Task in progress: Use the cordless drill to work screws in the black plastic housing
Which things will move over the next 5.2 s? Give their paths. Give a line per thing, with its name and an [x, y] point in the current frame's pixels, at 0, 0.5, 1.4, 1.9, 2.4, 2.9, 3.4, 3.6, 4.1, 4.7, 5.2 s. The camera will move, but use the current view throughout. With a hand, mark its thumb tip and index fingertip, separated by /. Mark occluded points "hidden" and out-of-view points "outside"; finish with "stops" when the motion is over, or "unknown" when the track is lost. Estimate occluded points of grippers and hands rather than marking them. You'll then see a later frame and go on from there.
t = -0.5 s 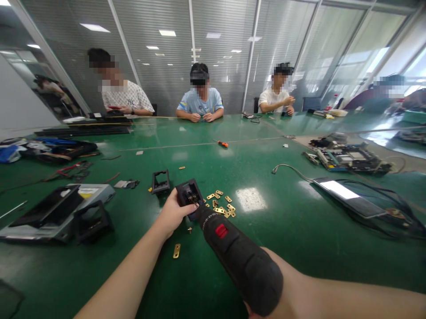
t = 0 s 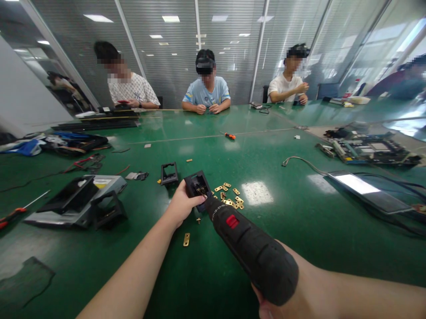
black cordless drill: [250, 245] [249, 245] [249, 243] [249, 242] [249, 243] [256, 236] [263, 224] [259, 235] [261, 230] [259, 231] [257, 232]
left hand: [208, 197]/[198, 183] [208, 197]/[199, 183] [208, 198]/[199, 183] [207, 198]/[198, 183] [207, 199]/[199, 183] [203, 198]/[198, 182] [199, 196]/[197, 181] stops
right hand: outside/[253, 296] outside/[249, 288] outside/[237, 269] outside/[243, 270] outside/[242, 274] [267, 316]/[269, 292] [270, 286]/[241, 240] [267, 301]/[238, 252] [257, 291]/[246, 259] [258, 284]/[262, 266] [259, 285]/[250, 255]

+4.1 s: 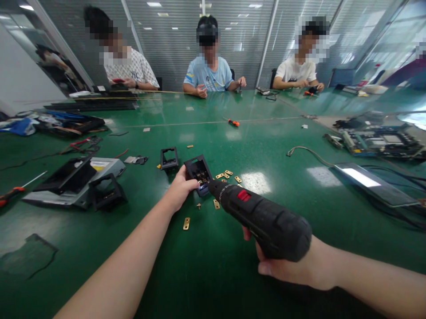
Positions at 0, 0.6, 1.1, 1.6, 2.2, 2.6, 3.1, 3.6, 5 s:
right hand: [255, 274]/[246, 244] [257, 268]/[262, 251] [258, 269]/[250, 241] [259, 271]/[255, 244] [260, 272]/[260, 247] [256, 273]/[258, 249] [255, 272]/[255, 249] [256, 271]/[254, 250] [258, 266]/[260, 253]

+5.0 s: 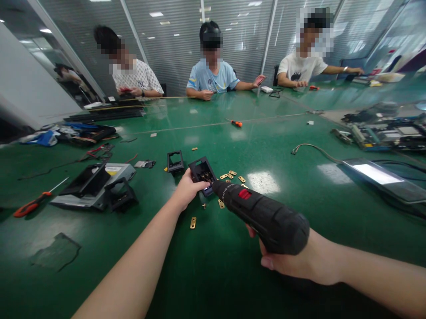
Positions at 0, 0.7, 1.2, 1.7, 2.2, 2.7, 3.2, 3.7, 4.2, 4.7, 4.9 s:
black cordless drill: [261, 214] [255, 212] stops
left hand: [212, 184]/[205, 170] [203, 181]/[198, 168] [197, 171]/[194, 168] [202, 175]/[202, 163] [207, 177]/[202, 167] [195, 201]/[189, 196] [197, 230]/[196, 218] [197, 210]/[186, 205] [180, 164]/[179, 163] [179, 156]/[181, 152] [180, 161]/[183, 158]
right hand: [262, 261]/[264, 249] [265, 264]/[256, 239] [264, 265]/[253, 237] [260, 265]/[256, 241] [258, 266]/[258, 243] stops

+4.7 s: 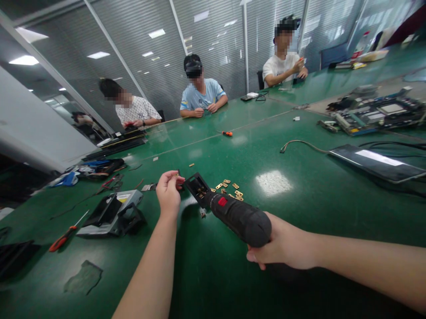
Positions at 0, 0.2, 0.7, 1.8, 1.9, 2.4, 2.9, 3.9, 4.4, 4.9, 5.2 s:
black cordless drill: [238, 216] [240, 217] [247, 220] [245, 219] [245, 218] [249, 212] [249, 218] stops
left hand: [176, 175]/[177, 172] [178, 180]/[180, 176] [190, 180]/[193, 173] [204, 191]/[202, 175] [205, 194]/[202, 175] [194, 176]/[200, 174] [193, 176]/[201, 176] [192, 175]/[201, 174] stops
right hand: [248, 264]/[246, 243] [249, 264]/[247, 244] [253, 266]/[254, 251] [248, 266]/[253, 251] [249, 265]/[254, 251] [249, 260]/[258, 249] [248, 268]/[250, 247] [247, 267]/[249, 248] [251, 269]/[255, 252] [248, 267]/[250, 248] [249, 269]/[251, 248]

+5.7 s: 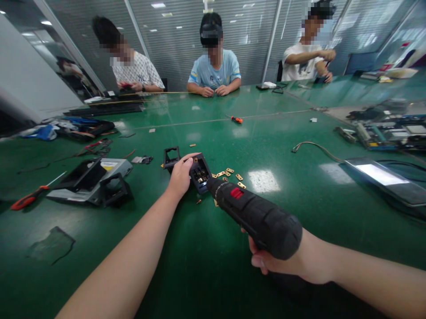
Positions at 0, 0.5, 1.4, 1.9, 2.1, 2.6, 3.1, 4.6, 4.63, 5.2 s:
small brass plate with holes: [196, 159] [197, 161] [199, 164] [199, 165] [198, 164] [196, 161] [197, 162] [195, 169] stops
right hand: [249, 276]/[262, 261] [250, 273]/[260, 254] [252, 274]/[258, 253] [252, 273]/[259, 253] [251, 273]/[254, 251] [251, 272]/[258, 251] [251, 272]/[259, 253] [249, 273]/[264, 256] [249, 273]/[264, 257] [250, 274]/[256, 253]

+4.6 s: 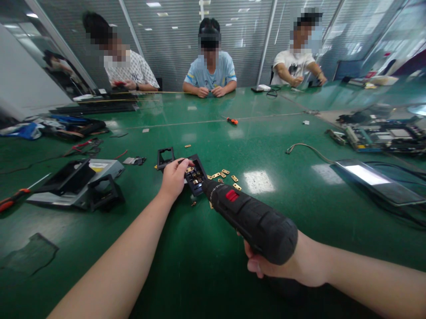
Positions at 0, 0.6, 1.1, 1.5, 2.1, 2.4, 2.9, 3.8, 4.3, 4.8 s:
left hand: [188, 160]/[194, 167] [188, 161]/[194, 168] [189, 161]/[194, 166] [189, 161]/[194, 169] [189, 160]/[195, 167] [190, 160]/[190, 168] [189, 159]/[191, 170] [190, 159]/[192, 170] [191, 160]/[193, 165] [197, 182]/[193, 163]
right hand: [245, 278]/[260, 260] [246, 279]/[252, 256] stops

